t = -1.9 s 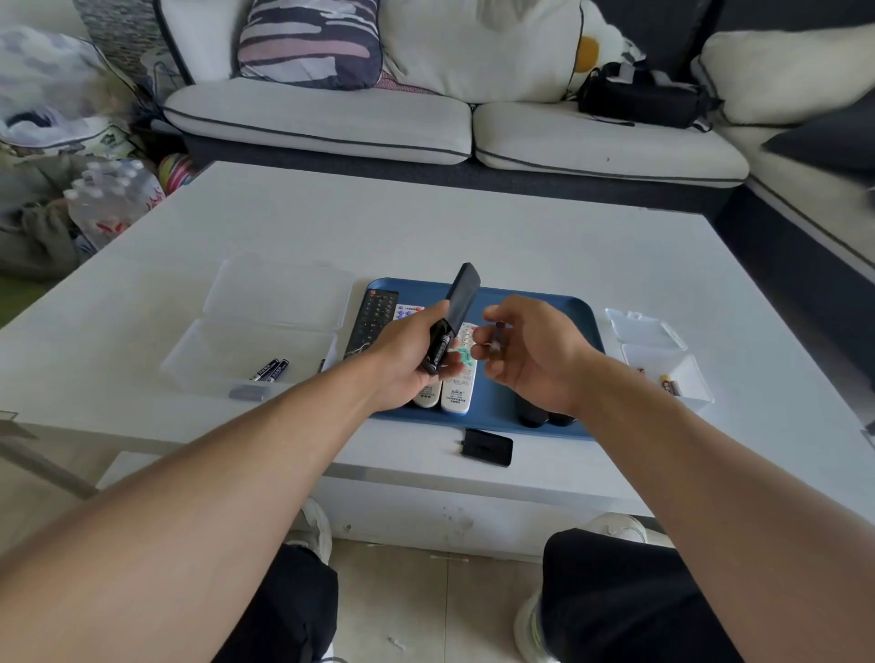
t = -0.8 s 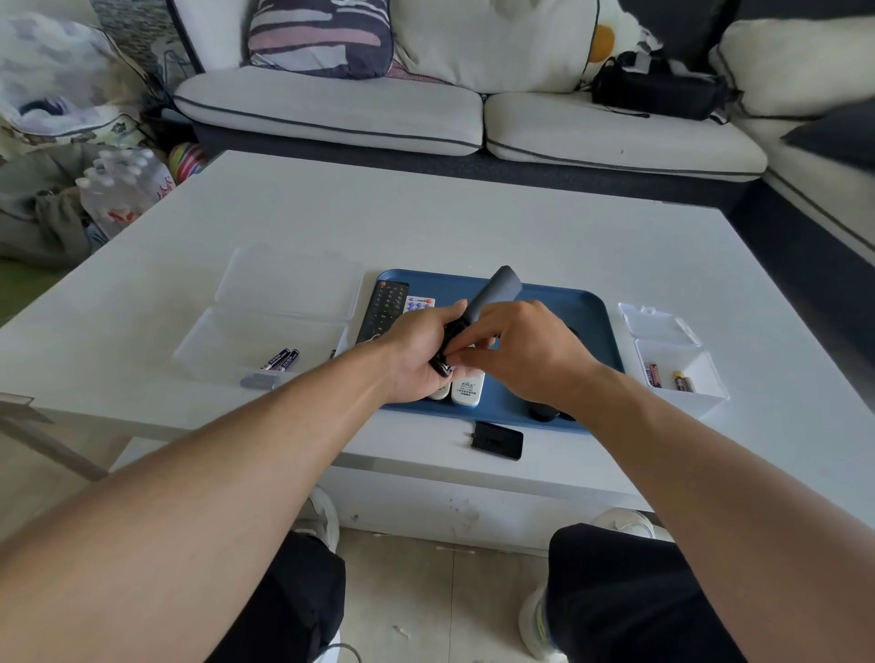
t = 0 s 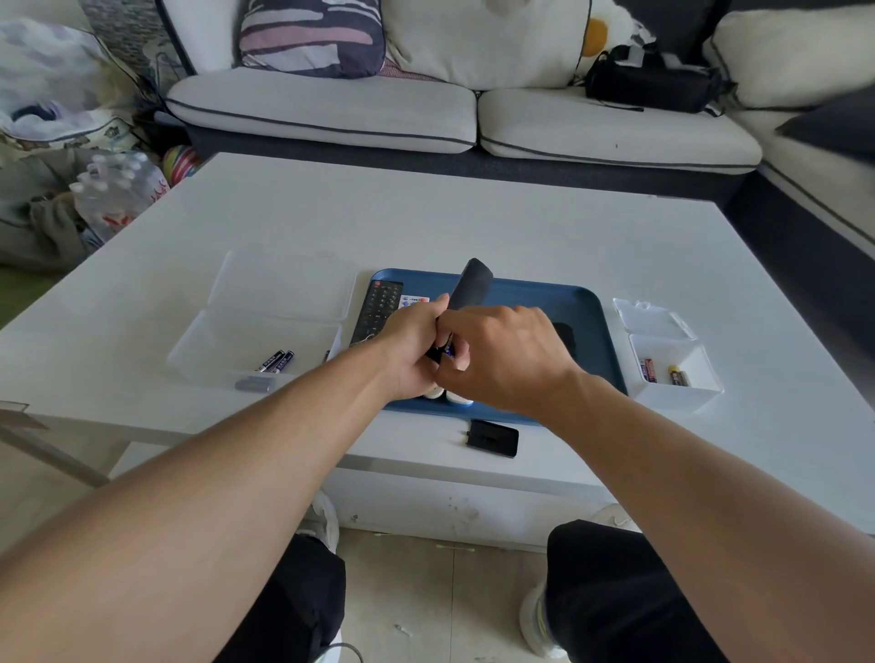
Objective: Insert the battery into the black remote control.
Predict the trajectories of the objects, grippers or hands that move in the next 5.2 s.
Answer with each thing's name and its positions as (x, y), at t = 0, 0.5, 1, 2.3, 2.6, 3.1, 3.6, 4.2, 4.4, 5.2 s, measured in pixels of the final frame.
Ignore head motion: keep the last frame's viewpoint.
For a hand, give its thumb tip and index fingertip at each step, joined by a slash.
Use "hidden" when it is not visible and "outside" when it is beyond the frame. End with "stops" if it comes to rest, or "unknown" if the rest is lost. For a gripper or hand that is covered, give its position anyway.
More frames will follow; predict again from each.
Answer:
flat black remote control: (463, 301) (458, 312) (466, 304) (493, 333) (486, 329) (487, 334) (503, 334) (497, 357) stops
pair of purple batteries: (446, 350) (445, 355) (459, 350) (649, 369) (649, 369) (662, 372) stops
left hand: (451, 302)/(451, 325) (448, 304)/(473, 330) (450, 311)/(465, 328) (492, 322)/(505, 330) (481, 316)/(497, 329) (478, 329)/(498, 343) (482, 343)/(502, 347) (424, 303)/(430, 304) (376, 286)/(386, 283) (186, 338)/(201, 344)
right hand: (439, 356)/(451, 351) (457, 356)/(434, 351) (455, 359)/(443, 350) (664, 367)/(660, 358) (674, 370)/(666, 359) (485, 371)/(486, 353) (506, 356)/(504, 352) (508, 405)/(508, 401) (519, 399)/(515, 400) (309, 348)/(291, 343)

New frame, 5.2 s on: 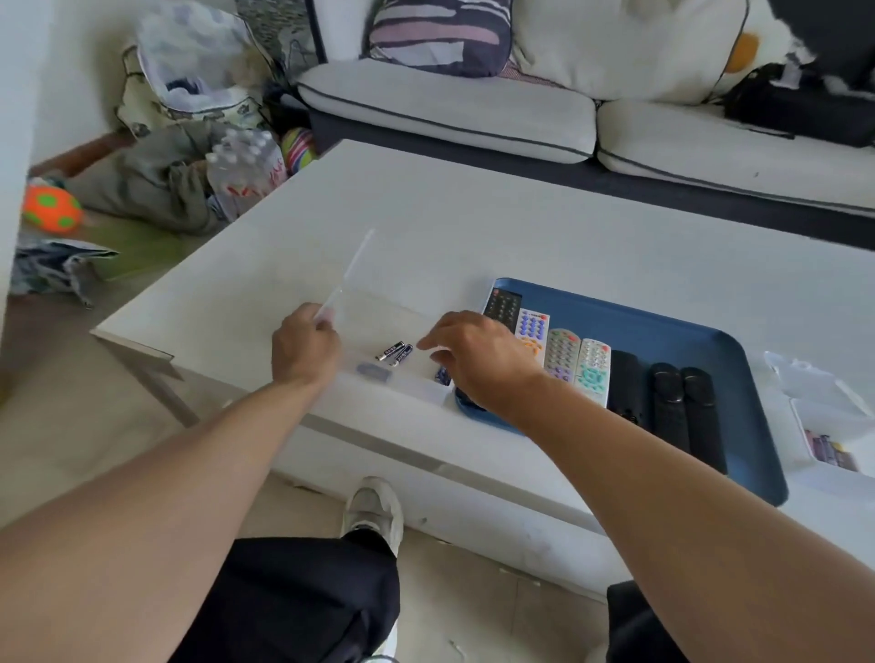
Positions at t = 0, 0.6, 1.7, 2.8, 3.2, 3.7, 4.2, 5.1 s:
flat black remote control: (625, 387) (625, 387) (625, 387) (646, 362) (592, 342) (540, 337) (541, 345) (584, 348)
large clear plastic box: (390, 325) (410, 307) (406, 326) stops
black AAA battery: (390, 351) (411, 363) hidden hidden hidden (642, 387) (656, 347) (615, 354)
black AAA battery: (401, 355) hidden hidden hidden hidden (644, 412) (646, 367) hidden
left hand: (318, 319)/(328, 326) (326, 291)/(332, 281) (554, 325)/(566, 296) (598, 398)/(602, 364) (591, 308)/(620, 348) (551, 303)/(572, 336) (556, 313)/(570, 342) (591, 322)/(608, 359)
right hand: (438, 351)/(419, 342) (422, 350)/(412, 349) (646, 372)/(646, 382) (639, 364)/(669, 382) (591, 364)/(616, 391) (635, 402)/(601, 373) (644, 356)/(628, 333) (629, 336)/(618, 338)

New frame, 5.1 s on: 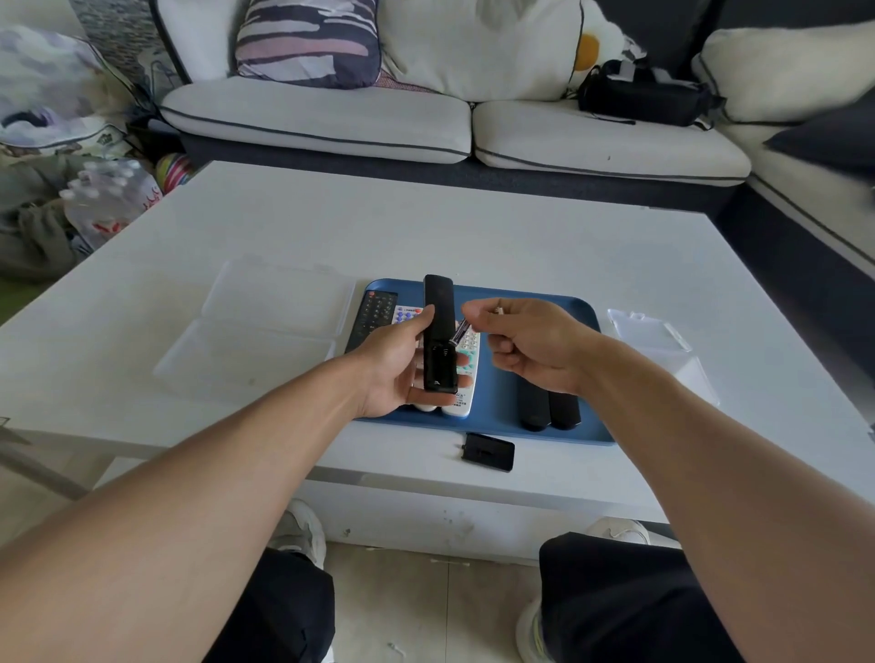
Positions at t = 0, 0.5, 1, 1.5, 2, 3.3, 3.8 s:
flat black remote control: (439, 334) (448, 330) (442, 330) (431, 327) (417, 316) (394, 302) (420, 312)
black AAA battery: (459, 334) (448, 368) (443, 366) (438, 366) (433, 356) (422, 340) (431, 356)
black AAA battery: hidden hidden hidden (504, 346) (473, 332) (432, 336) (442, 353)
left hand: (435, 308)/(460, 340) (442, 310)/(476, 340) (453, 335)/(474, 339) (447, 340)/(456, 334) (436, 335)/(444, 326) (423, 321)/(423, 307) (437, 338)/(446, 317)
right hand: (464, 315)/(459, 319) (443, 343)/(445, 337) (443, 354)/(451, 352) (497, 342)/(473, 331) (473, 340)/(471, 338) (442, 345)/(433, 328) (439, 380)/(465, 357)

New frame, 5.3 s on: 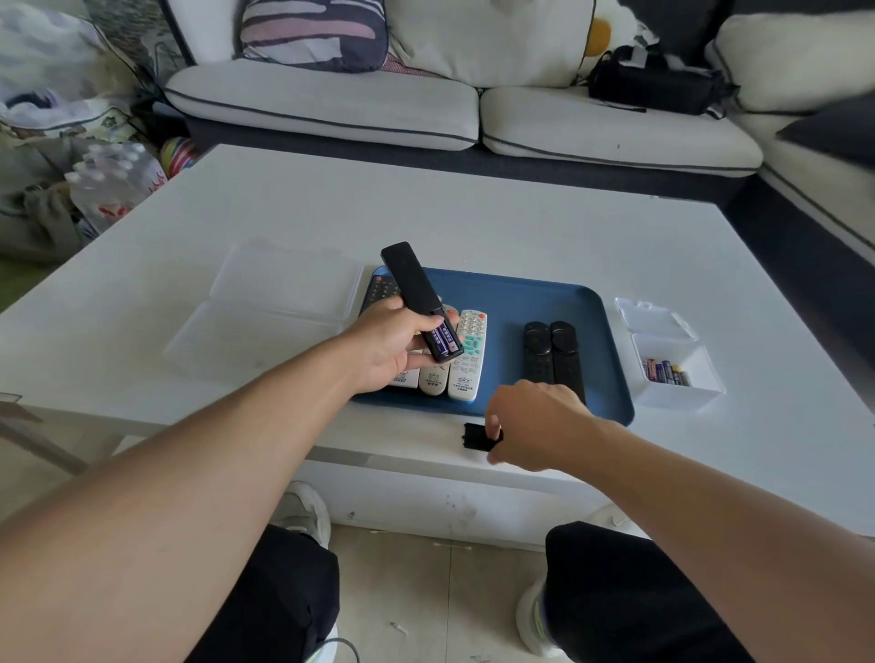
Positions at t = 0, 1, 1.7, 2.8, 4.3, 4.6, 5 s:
flat black remote control: (422, 301) (469, 288) (468, 296) (513, 341) (504, 352) stops
small black battery cover: (483, 437) (473, 339) (479, 335) hidden hidden hidden hidden
black remote with rounded head: (537, 360) (537, 360) hidden hidden (523, 361) (524, 350) (485, 292)
left hand: (437, 324)/(444, 306) (471, 317)/(474, 300) (467, 316)/(414, 253) (468, 382)/(471, 341) (503, 413)/(508, 371) (501, 417)/(508, 369) (501, 304)/(488, 303)
right hand: (483, 448)/(494, 430) (483, 336)/(491, 359) (488, 338)/(478, 345) (503, 368)/(504, 366) (526, 380)/(540, 355) (522, 371)/(535, 377) (505, 319)/(500, 313)

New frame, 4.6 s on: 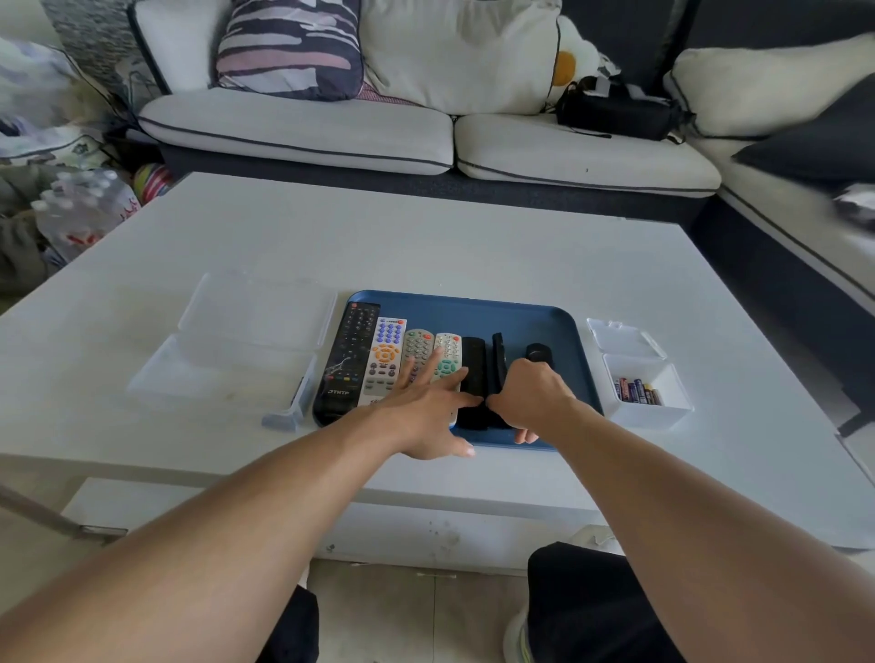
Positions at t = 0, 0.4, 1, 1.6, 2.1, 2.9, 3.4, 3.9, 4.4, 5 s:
black remote with rounded head: (499, 375) (456, 320) (425, 324) (424, 326) (376, 331) (396, 330) (409, 310) (416, 310) (418, 304) (406, 297)
long black battery cover: hidden (477, 348) (456, 341) (452, 346) (434, 451) (430, 462) (436, 467) stops
pair of silver batteries: hidden hidden hidden hidden (383, 353) (401, 344) (416, 348) (421, 348) (425, 341) hidden
left hand: (478, 443)/(484, 393) (472, 331)/(461, 329) (430, 321)/(423, 319) (407, 307)/(409, 311) (370, 295)/(385, 316) (388, 308)/(406, 323) (403, 304)/(422, 307) (412, 306)/(436, 314) (416, 306)/(438, 310) (392, 286)/(427, 295)
right hand: (497, 395)/(511, 400) (477, 345)/(472, 340) (455, 331)/(457, 337) (442, 358)/(453, 336) (434, 467)/(449, 435) (433, 481)/(451, 439) (455, 356)/(458, 357) (432, 354)/(414, 332) (425, 347)/(422, 331) (421, 332)/(421, 333)

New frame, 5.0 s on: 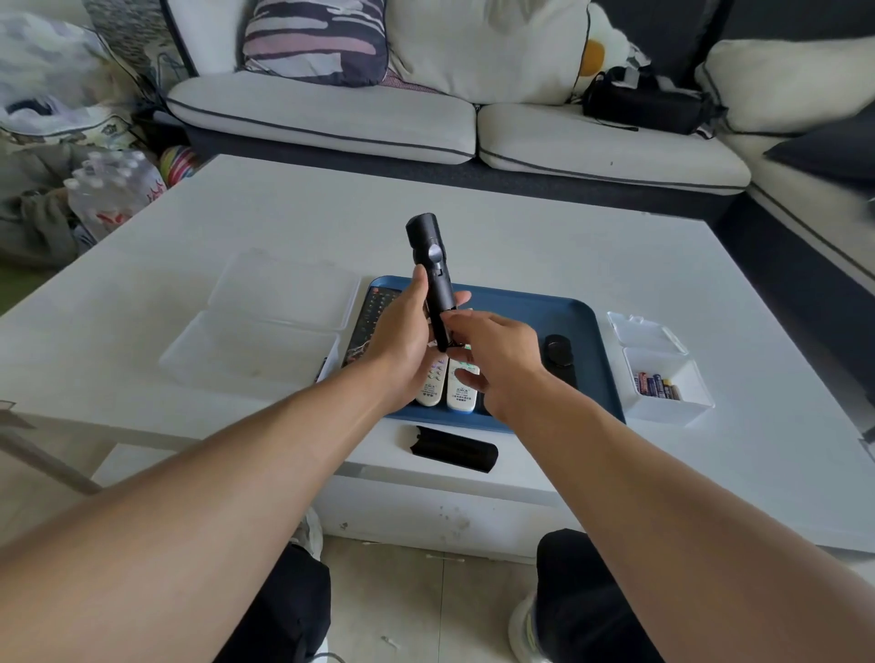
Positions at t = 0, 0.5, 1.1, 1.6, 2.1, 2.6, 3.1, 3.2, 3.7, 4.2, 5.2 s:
black remote with rounded head: (433, 280) (455, 285) (434, 285) (427, 307) (434, 316) (430, 322) (425, 317) (424, 317) (449, 316) (472, 328) (454, 326)
pair of silver batteries: hidden hidden (445, 344) (418, 353) (422, 356) (427, 360) (431, 363) (435, 364) (515, 314) (641, 385) hidden
left hand: (419, 270)/(452, 281) (454, 278)/(477, 306) (433, 275)/(455, 297) (422, 291)/(442, 309) (432, 302)/(446, 324) (431, 309)/(444, 329) (428, 305)/(434, 327) (424, 303)/(436, 325) (446, 298)/(463, 320) (475, 311)/(490, 332) (459, 320)/(467, 327)
right hand: (446, 317)/(445, 318) (453, 310)/(447, 324) (440, 321)/(442, 319) (426, 348)/(416, 338) (427, 363)/(405, 362) (416, 367)/(402, 367) (428, 367)/(408, 363) (428, 368)/(413, 365) (497, 316)/(489, 315) (655, 379)/(638, 378) (580, 320)/(554, 325)

